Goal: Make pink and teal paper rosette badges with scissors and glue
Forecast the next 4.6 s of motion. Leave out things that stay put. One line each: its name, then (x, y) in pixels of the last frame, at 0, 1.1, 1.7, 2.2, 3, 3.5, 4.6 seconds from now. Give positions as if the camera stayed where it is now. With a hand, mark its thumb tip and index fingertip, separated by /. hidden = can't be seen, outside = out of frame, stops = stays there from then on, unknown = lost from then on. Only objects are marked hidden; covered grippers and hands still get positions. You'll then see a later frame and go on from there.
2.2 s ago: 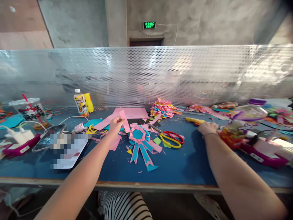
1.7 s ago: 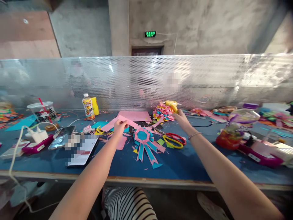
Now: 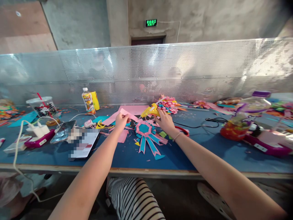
yellow hot glue gun: (151, 111) (170, 121) (170, 121) (170, 121) (170, 121) (170, 121) (165, 114)
short pink paper strip: (129, 115) (143, 123) (144, 116) (145, 115) (148, 118) (149, 117) (138, 116)
left hand: (130, 114)/(128, 116) (143, 121)/(140, 121) (144, 120)/(145, 118) (146, 120)/(147, 119) (147, 123)/(144, 120) (146, 123)/(146, 123) (139, 119)/(136, 121)
right hand: (154, 116)/(156, 110) (147, 123)/(145, 119) (146, 120)/(148, 123) (147, 118)/(149, 122) (148, 116)/(152, 119) (149, 117)/(152, 120) (169, 118)/(167, 115)

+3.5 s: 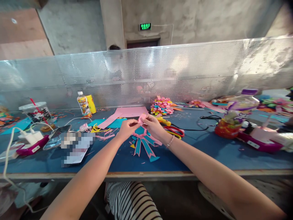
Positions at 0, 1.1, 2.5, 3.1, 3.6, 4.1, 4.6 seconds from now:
yellow hot glue gun: (165, 122) (160, 115) (150, 109) (165, 116) (176, 119) stops
short pink paper strip: (142, 119) (133, 118) (134, 120) (133, 117) (139, 117) (145, 119) hidden
left hand: (140, 124)/(140, 125) (133, 121)/(131, 123) (134, 123)/(132, 124) (133, 119)/(130, 117) (139, 121)/(136, 120) (140, 133)/(131, 130) (140, 129)/(134, 122)
right hand: (142, 119)/(146, 121) (165, 119)/(163, 116) (154, 115)/(157, 110) (161, 119)/(165, 115) (140, 119)/(139, 122) (146, 120)/(145, 122) unknown

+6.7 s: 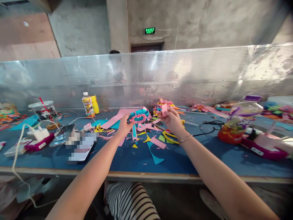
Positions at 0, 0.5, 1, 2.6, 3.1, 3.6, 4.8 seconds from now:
pink and teal paper rosette: (138, 118) (141, 122) (141, 124) (141, 125) (130, 119) (132, 128) hidden
short pink paper strip: (164, 110) (148, 117) (145, 118) hidden hidden hidden hidden
left hand: (134, 121)/(134, 117) (132, 124)/(139, 125) (133, 126)/(139, 125) (138, 126)/(138, 125) (128, 114)/(126, 116) (131, 125)/(129, 126) unknown
right hand: (164, 112)/(165, 112) (155, 121)/(150, 121) (149, 126)/(141, 126) (155, 128)/(145, 121) (165, 132)/(168, 129) (163, 139)/(161, 136) (163, 140)/(162, 138)

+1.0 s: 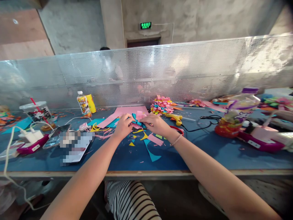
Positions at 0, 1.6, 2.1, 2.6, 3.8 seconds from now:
pink and teal paper rosette: (136, 121) (137, 122) (125, 116) (129, 126) hidden
left hand: (130, 123)/(135, 122) (134, 124)/(134, 122) (123, 112)/(122, 114) (128, 123)/(126, 124) unknown
right hand: (146, 123)/(138, 123) (151, 125)/(141, 118) (163, 129)/(165, 126) (160, 135)/(158, 133) (160, 137)/(160, 135)

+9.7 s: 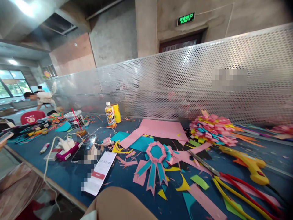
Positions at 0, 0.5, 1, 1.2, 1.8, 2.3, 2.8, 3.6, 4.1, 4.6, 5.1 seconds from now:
pink and teal paper rosette: (156, 159) (158, 167) (159, 159) (159, 159) (160, 163) (162, 168) (162, 176) stops
red and yellow scissors: (231, 189) (231, 189) (231, 189) (231, 189) (231, 189) (231, 189) (231, 189) (233, 194) (229, 185) (197, 167) (185, 167)
long pink paper strip: (200, 149) (200, 149) (200, 149) (200, 149) (200, 150) (197, 151) (185, 152) (155, 138) (156, 142) (149, 133) (154, 134)

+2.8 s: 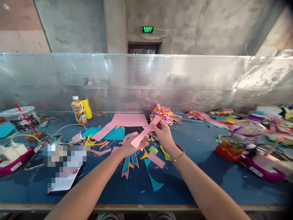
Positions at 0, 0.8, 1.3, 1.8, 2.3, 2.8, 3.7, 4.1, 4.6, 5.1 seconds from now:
red and yellow scissors: (168, 152) (168, 150) (167, 146) (151, 136) (144, 138) (142, 139) (142, 138) (142, 138) (157, 140) (168, 142)
long pink paper strip: (146, 131) (125, 126) (126, 129) (121, 122) (125, 122) (130, 121) (131, 122) (123, 127) (121, 129) (123, 131)
left hand: (147, 141)/(146, 138) (127, 126)/(125, 126) (125, 131)/(124, 127) (124, 124)/(121, 118) (127, 124)/(125, 124) (127, 124)/(125, 124) (129, 126)/(127, 125) (130, 127)/(130, 127) (130, 128)/(125, 128) (132, 131)/(126, 130)
right hand: (151, 124)/(154, 124) (169, 151)/(166, 144) (166, 145)/(165, 141) (147, 137)/(147, 136) (140, 140)/(143, 136) (138, 141)/(141, 136) (138, 139)/(141, 136) (137, 139)/(142, 137) (157, 138)/(160, 134) (148, 143)/(140, 139)

